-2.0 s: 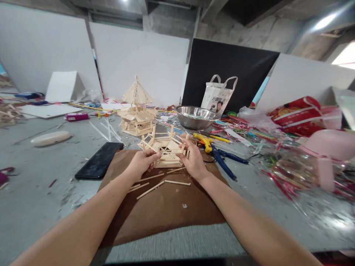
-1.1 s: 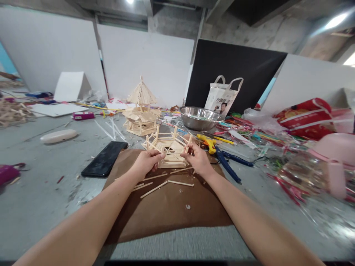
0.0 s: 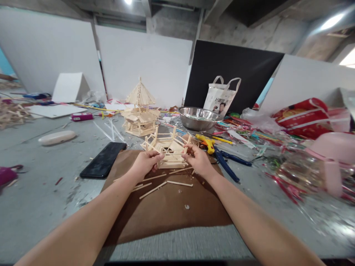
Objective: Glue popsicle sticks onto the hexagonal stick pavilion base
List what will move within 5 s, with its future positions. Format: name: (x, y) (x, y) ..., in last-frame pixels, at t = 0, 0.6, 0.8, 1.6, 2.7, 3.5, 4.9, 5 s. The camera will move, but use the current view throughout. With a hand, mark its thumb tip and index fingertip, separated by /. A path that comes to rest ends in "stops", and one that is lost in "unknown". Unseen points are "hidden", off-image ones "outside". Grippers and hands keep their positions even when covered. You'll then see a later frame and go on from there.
yellow hot glue gun: (207, 141) (207, 141) (207, 141) (207, 141) hidden (210, 148) stops
short wooden stick: (173, 154) (173, 155) (173, 155) (176, 162) (179, 168) (173, 161) stops
left hand: (164, 155)/(161, 161) (165, 156)/(161, 162) (165, 156)/(161, 160) (174, 161)/(174, 170) (179, 174)/(179, 176) (170, 166)/(170, 165) stops
right hand: (183, 155)/(183, 147) (183, 154)/(182, 144) (182, 154)/(180, 153) (189, 150)/(186, 149) unknown

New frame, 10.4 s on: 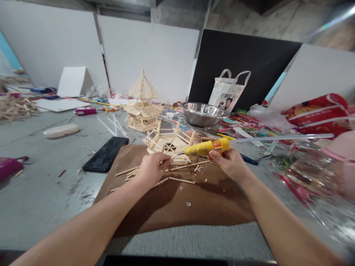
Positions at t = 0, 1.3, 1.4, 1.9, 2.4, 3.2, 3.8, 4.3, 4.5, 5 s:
short wooden stick: (173, 156) (174, 155) (174, 155) (175, 156) (174, 153) (163, 151) stops
left hand: (171, 160)/(173, 162) (172, 160)/(171, 168) (172, 160)/(171, 168) (173, 160)/(172, 169) (173, 158)/(172, 165) (163, 143)/(158, 149) stops
right hand: (209, 151)/(208, 153) (210, 151)/(210, 156) (210, 150)/(210, 156) (211, 150)/(212, 157) (210, 149)/(211, 157) (206, 154)/(204, 160) (206, 154)/(207, 161) stops

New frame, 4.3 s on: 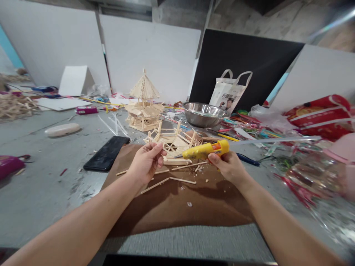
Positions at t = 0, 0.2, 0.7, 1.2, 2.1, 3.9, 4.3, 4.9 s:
yellow hot glue gun: (209, 150) (210, 149) (209, 149) (211, 148) (211, 148) (211, 131) (204, 135) (207, 136)
left hand: (164, 144)/(161, 149) (165, 144)/(161, 149) (164, 143)/(160, 148) (164, 143)/(161, 147) (164, 143)/(163, 145) (161, 143)/(160, 148) (164, 144)/(159, 149) (170, 149)/(166, 154)
right hand: (208, 155)/(212, 163) (208, 154)/(212, 163) (208, 154)/(210, 162) (210, 152)/(210, 159) (210, 153)/(212, 162) (208, 129)/(210, 132) (203, 133)/(207, 135) (173, 154)/(173, 153)

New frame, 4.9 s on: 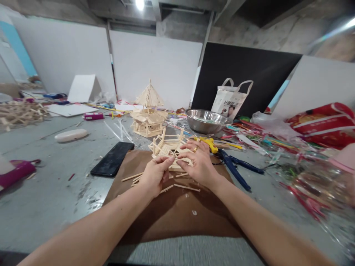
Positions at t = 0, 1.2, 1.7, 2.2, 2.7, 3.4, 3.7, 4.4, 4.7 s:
short wooden stick: (175, 158) (177, 159) (178, 158) (178, 158) (179, 157) (181, 156) (180, 157) (186, 158) (186, 158)
left hand: (175, 156)/(170, 161) (176, 160)/(169, 158) (178, 159)/(171, 162) (176, 158)/(171, 163) (175, 159)/(170, 163) (176, 159)/(179, 154) (180, 159)/(179, 156) (181, 157)/(178, 158) (180, 157)/(178, 159)
right hand: (178, 161)/(177, 159) (184, 159)/(184, 159) (183, 158)/(184, 159) (183, 158)/(184, 159) (183, 157)/(183, 158) (183, 158)/(184, 158) (184, 158)/(184, 158) (194, 154)/(192, 153) (194, 159)/(191, 154)

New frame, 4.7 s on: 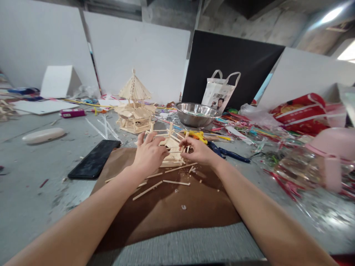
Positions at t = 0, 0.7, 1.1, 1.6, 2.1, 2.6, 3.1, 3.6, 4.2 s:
short wooden stick: (175, 152) (173, 153) (169, 152) (163, 153) (163, 153) (163, 152) (167, 152) (167, 153) (165, 153)
left hand: (168, 152)/(166, 154) (167, 152)/(165, 154) (163, 157)/(165, 147) (155, 156)/(155, 145) (157, 155)/(153, 153) (159, 155)/(153, 153) (160, 154)/(153, 154) (162, 157)/(156, 150) (159, 157)/(155, 150)
right hand: (183, 154)/(180, 148) (179, 154)/(179, 149) (179, 152)/(179, 150) (172, 155)/(172, 151) (170, 153)/(171, 152) (171, 152)/(171, 152) (174, 159)/(172, 143) (178, 155)/(175, 145) (174, 154)/(174, 151)

